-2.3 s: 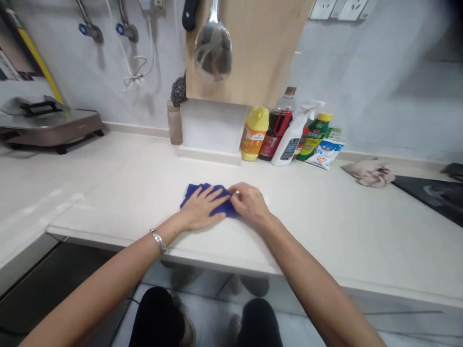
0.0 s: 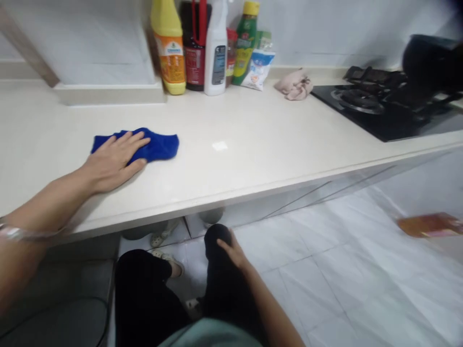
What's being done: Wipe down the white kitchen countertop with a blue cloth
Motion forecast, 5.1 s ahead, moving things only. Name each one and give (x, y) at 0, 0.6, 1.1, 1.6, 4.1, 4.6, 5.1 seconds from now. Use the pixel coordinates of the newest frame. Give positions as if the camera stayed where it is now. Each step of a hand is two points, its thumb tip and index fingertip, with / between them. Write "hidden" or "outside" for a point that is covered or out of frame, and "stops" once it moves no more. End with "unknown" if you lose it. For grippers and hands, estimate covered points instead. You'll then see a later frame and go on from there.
blue cloth: (136, 146) outside outside outside (130, 145) (126, 148) (126, 148)
left hand: (146, 159)/(149, 140) (14, 169)/(0, 154) (25, 198)/(7, 176) (21, 201)/(9, 179) (125, 143)/(144, 145) (82, 124)/(100, 143) (85, 128)/(100, 141)
right hand: (220, 242)/(225, 229) (232, 252)/(235, 243) outside/(150, 343) (116, 313)/(107, 304) unknown

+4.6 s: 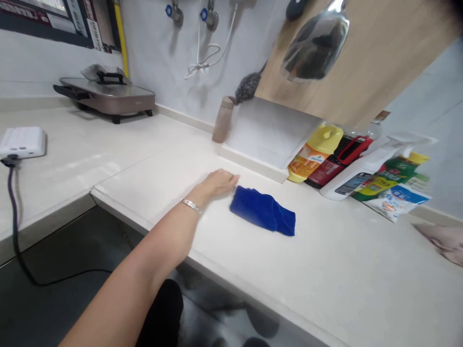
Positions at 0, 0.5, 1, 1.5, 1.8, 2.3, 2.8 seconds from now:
blue cloth: (262, 211) (262, 211) (288, 208) (325, 207) (321, 199) (297, 200) hidden
left hand: (241, 176)/(233, 186) (240, 179)/(236, 187) (234, 175)/(231, 186) (236, 181)/(235, 184) (236, 182)/(235, 182) (235, 181)/(235, 183) (270, 188)/(272, 189)

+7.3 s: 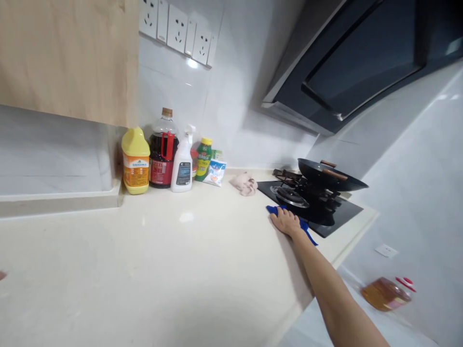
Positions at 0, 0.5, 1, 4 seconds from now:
blue cloth: (292, 221) (253, 205) (199, 211) outside
right hand: (275, 215)/(280, 209) (237, 202)/(243, 196) (179, 213)/(184, 201) outside

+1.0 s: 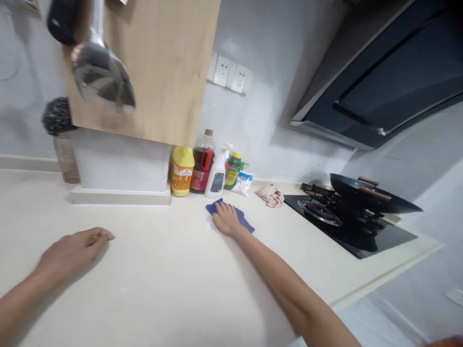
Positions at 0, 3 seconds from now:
blue cloth: (230, 215) outside
left hand: (104, 237)/(108, 238) outside
right hand: (213, 215)/(216, 205) outside

